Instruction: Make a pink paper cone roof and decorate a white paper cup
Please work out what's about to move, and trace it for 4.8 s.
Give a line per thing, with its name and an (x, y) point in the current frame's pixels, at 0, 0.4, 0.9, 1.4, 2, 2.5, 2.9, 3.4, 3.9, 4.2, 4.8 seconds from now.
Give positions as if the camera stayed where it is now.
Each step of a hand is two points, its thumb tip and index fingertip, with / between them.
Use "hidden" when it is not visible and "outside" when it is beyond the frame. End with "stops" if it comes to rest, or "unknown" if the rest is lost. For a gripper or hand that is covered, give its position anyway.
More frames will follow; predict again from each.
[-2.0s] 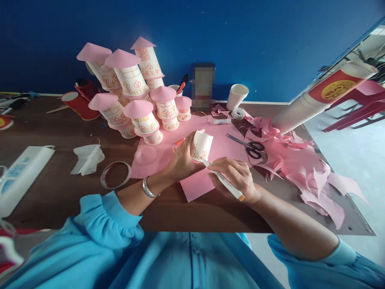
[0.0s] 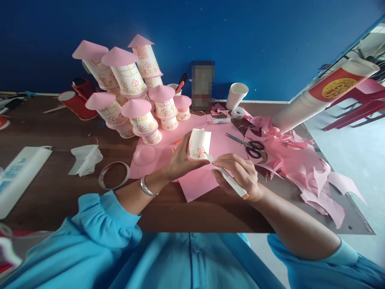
left hand: (212, 161)/(200, 133) (212, 161)/(205, 135) (212, 163)/(206, 135) (208, 160)/(197, 132) (212, 159)/(198, 132) (211, 161)/(201, 134) (212, 162)/(201, 135) (213, 162)/(202, 135) (207, 156)/(202, 136) (196, 147)/(201, 129) (203, 153)/(202, 128)

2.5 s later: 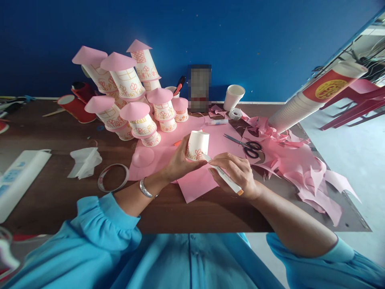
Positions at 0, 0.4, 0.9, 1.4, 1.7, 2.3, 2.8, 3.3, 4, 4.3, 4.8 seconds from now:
white paper cup with flower drawings: (197, 145) (198, 147) (199, 147) (195, 142) (194, 138) (194, 140) (195, 142) (197, 145) (198, 147) (195, 143) (194, 141)
left hand: (209, 162)/(199, 136) (210, 163)/(200, 136) (211, 163)/(200, 136) (205, 157)/(200, 137) (194, 148)/(199, 131) (201, 154)/(200, 130) (202, 153)/(204, 135) (205, 160)/(206, 143) (206, 161)/(207, 142) (201, 155)/(204, 134) (200, 154)/(203, 133)

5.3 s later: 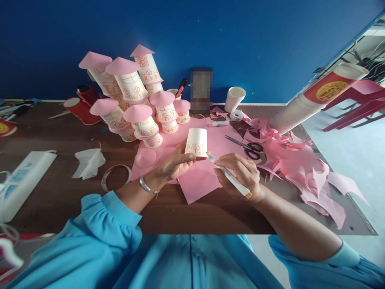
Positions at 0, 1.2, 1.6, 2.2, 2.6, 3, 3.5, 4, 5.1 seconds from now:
left hand: (199, 156)/(204, 134) (208, 164)/(206, 147) (209, 164)/(208, 139) (206, 162)/(205, 149) (195, 151)/(204, 136) (195, 147)/(204, 135) (197, 150)/(205, 134) (202, 156)/(206, 138) (196, 150)/(203, 133)

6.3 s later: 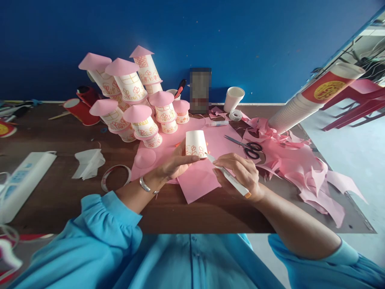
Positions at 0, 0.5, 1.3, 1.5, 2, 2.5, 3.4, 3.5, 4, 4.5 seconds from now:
white paper cup with flower drawings: (196, 144) (197, 145) (196, 142) (199, 146) (198, 144) (194, 144) (183, 161) (184, 164) (186, 169) (186, 169)
white marker with orange end: (230, 177) (230, 178) (229, 157) (227, 156) (233, 156) (213, 152) (209, 165) (210, 167) (212, 152) (206, 154)
left hand: (203, 158)/(205, 135) (205, 161)/(207, 135) (199, 154)/(204, 135) (200, 159)/(206, 140) (199, 159)/(203, 135) (198, 163)/(194, 131) (190, 180)/(180, 146) (190, 183)/(181, 148) (187, 182)/(181, 149) (176, 157)/(178, 156)
right hand: (216, 167)/(213, 167) (216, 167)/(213, 166) (217, 157)/(213, 148) (212, 158)/(212, 149) (212, 158)/(217, 144) (210, 154)/(203, 142) (211, 164)/(200, 151) (212, 164)/(200, 153) (213, 157)/(201, 141) (205, 151)/(200, 142)

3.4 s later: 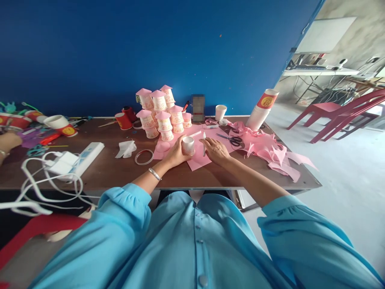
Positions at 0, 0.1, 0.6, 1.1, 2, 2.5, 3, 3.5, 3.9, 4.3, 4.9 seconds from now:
white marker with orange end: (205, 144) (206, 145) (206, 136) (203, 138) (196, 133) (195, 137) (207, 133) stops
orange marker cap: hidden hidden hidden hidden (188, 131) (187, 135) (201, 135) stops
left hand: (193, 158)/(186, 136) (193, 160)/(187, 137) (191, 156)/(187, 137) (184, 146)/(185, 146) (187, 129)/(186, 131) (190, 135)/(189, 136) (185, 137)/(186, 135) (185, 138)/(184, 131) (185, 132)/(186, 133) (188, 143)/(191, 141) (164, 154)/(170, 153)
right hand: (207, 148)/(199, 141) (208, 149)/(200, 142) (208, 143)/(200, 134) (203, 140)/(199, 134) (199, 137)/(195, 137) (196, 139)/(193, 142) (208, 133)/(205, 134) (195, 130)/(192, 132) (198, 131)/(198, 134) (202, 143)/(199, 145) (202, 143)/(199, 143)

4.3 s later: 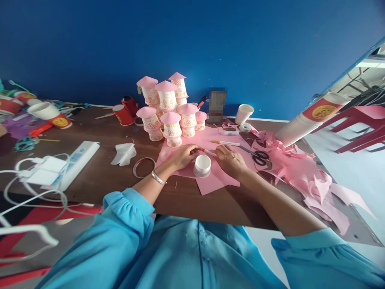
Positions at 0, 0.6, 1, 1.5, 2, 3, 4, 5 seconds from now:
white glue stick: (230, 132) (230, 132) (230, 132) (230, 132) (230, 132) (230, 132) hidden (196, 151)
left hand: (199, 153)/(203, 151) (169, 166)/(177, 164) (161, 188)/(166, 179) (153, 188)/(160, 183) (151, 180)/(151, 172) (169, 173)/(171, 163) (192, 151)/(191, 142) (192, 147)/(192, 147)
right hand: (217, 155)/(212, 155) (216, 154)/(212, 152) (216, 154)/(212, 153) (219, 160)/(211, 150) (202, 178)/(201, 153) (201, 169)/(205, 147) (224, 130)/(221, 126) (224, 122)/(218, 113)

